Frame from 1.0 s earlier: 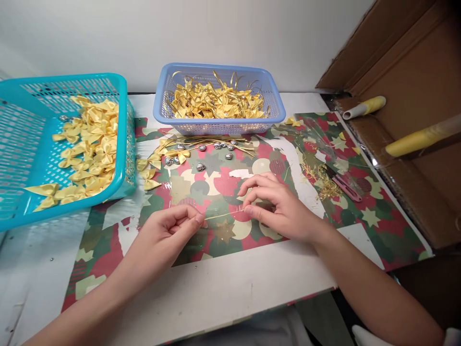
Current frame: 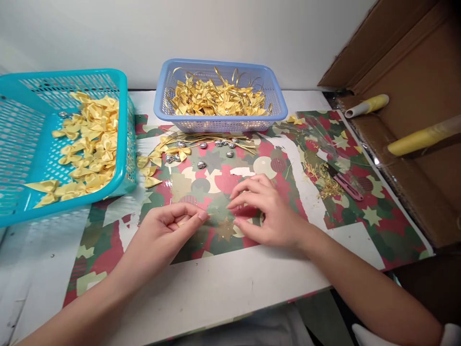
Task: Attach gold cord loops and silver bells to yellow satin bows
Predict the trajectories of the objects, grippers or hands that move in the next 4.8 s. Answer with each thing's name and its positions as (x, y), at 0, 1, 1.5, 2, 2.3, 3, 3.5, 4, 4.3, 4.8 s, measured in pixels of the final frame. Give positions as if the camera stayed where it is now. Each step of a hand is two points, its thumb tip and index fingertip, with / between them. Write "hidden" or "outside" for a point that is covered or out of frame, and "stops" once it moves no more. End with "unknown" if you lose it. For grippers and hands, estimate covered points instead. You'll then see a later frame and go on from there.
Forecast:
thin gold cord: (215, 217) (219, 217) (211, 219) (214, 220) (215, 224) stops
left hand: (209, 213)/(206, 227) (211, 212)/(202, 233) (211, 214)/(204, 233) (213, 216)/(206, 235) (214, 224)/(209, 236) (217, 227)/(210, 241) (218, 229)/(211, 244) (216, 228)/(208, 244) stops
right hand: (238, 220)/(231, 215) (240, 212)/(243, 222) (253, 199)/(253, 207) (226, 216)/(218, 225) (220, 220)/(221, 231) (221, 221)/(224, 231) (221, 219)/(224, 228) (228, 217)/(230, 224) (236, 213)/(237, 222) (229, 219)/(225, 221)

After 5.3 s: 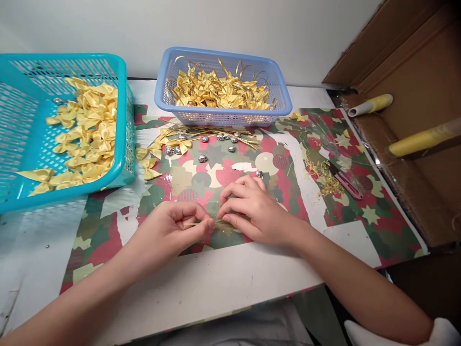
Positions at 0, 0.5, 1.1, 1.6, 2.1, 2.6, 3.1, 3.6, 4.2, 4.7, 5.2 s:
right hand: (226, 214)/(223, 223) (226, 216)/(227, 225) (236, 211)/(237, 221) (250, 206)/(252, 216) (244, 214)/(239, 211) (228, 213)/(223, 221) (230, 209)/(229, 222) (229, 219)/(231, 224) (224, 221)/(225, 224) (227, 222)/(230, 227) (233, 221)/(235, 225)

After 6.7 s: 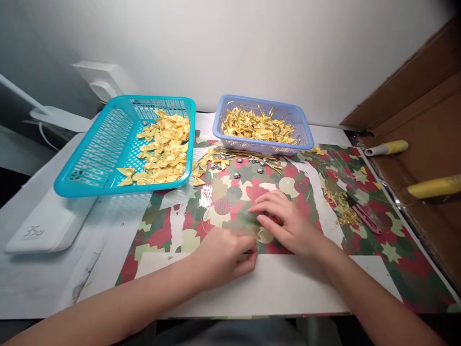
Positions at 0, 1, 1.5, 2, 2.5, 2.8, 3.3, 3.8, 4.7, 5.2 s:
thin gold cord: (254, 246) (228, 249) (231, 255) (231, 258) (231, 260) (236, 276) (236, 274) (236, 268) (237, 262) (248, 270)
left hand: (248, 251)/(249, 257) (282, 320)/(275, 326) (292, 332)/(285, 337) outside outside (204, 229)/(206, 232) (205, 211)/(207, 212) (223, 227)/(222, 233) (231, 195)/(222, 206) (225, 186)/(220, 190)
right hand: (262, 215)/(249, 214) (226, 208)/(206, 208) (225, 210)/(206, 207) (225, 210)/(206, 208) (221, 215)/(207, 208) (220, 210)/(207, 203) (215, 219)/(222, 218) (225, 211)/(226, 218) (226, 210)/(231, 208) (227, 213)/(235, 233)

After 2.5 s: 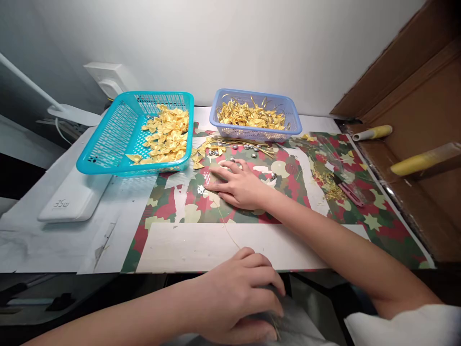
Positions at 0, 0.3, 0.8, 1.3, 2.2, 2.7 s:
thin gold cord: (228, 231) (231, 239) (231, 239) (231, 233) (231, 225) (239, 228)
left hand: (281, 342)/(285, 321) (203, 201)/(204, 205) (203, 189)/(205, 191) (218, 198)/(219, 206) (225, 172)/(218, 182) (219, 163)/(216, 169)
right hand: (218, 193)/(205, 188) (217, 189)/(205, 184) (213, 197)/(219, 196) (222, 189)/(222, 195) (222, 187)/(226, 185) (222, 184)/(230, 204)

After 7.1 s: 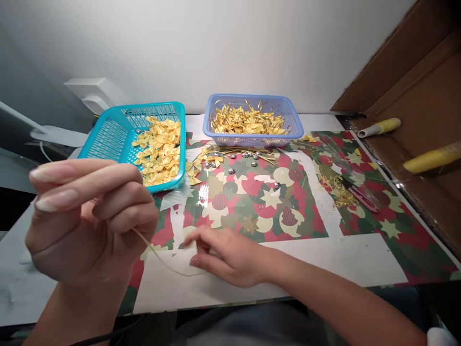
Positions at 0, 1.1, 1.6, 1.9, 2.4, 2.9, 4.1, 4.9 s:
thin gold cord: (162, 261) (196, 245) (201, 226) (216, 221) (210, 211) (208, 212) (202, 208) (205, 208)
left hand: (56, 167)/(39, 176) (174, 200)/(176, 206) (146, 211)/(140, 214) (159, 217)/(159, 219) (152, 217)/(150, 215) (282, 198)/(276, 202) (265, 180)/(263, 187) (276, 202)/(273, 205)
right hand: (196, 260)/(187, 252) (188, 233)/(194, 239) (257, 229)/(271, 244) (276, 216)/(289, 229) (270, 210)/(280, 221) (274, 208)/(274, 217) (275, 197)/(271, 205) (277, 194)/(274, 202)

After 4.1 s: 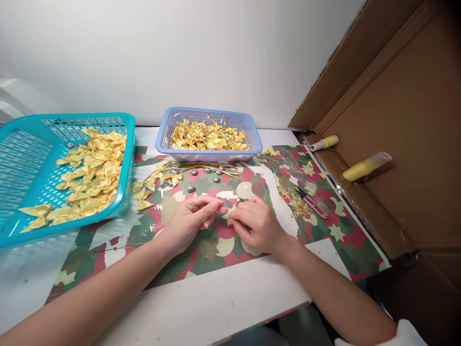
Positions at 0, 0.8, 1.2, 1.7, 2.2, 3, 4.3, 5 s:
left hand: (221, 202)/(222, 207) (235, 223)/(234, 225) (232, 218)/(229, 223) (232, 216)/(227, 219) (230, 215)/(233, 214) (230, 206)/(227, 216) (227, 205)/(225, 215) (226, 204)/(225, 215)
right hand: (235, 217)/(231, 226) (236, 215)/(234, 222) (231, 219)/(234, 221) (231, 215)/(235, 221) (232, 213)/(235, 220) (231, 212)/(234, 211) (232, 215)/(235, 215) (234, 211)/(234, 215)

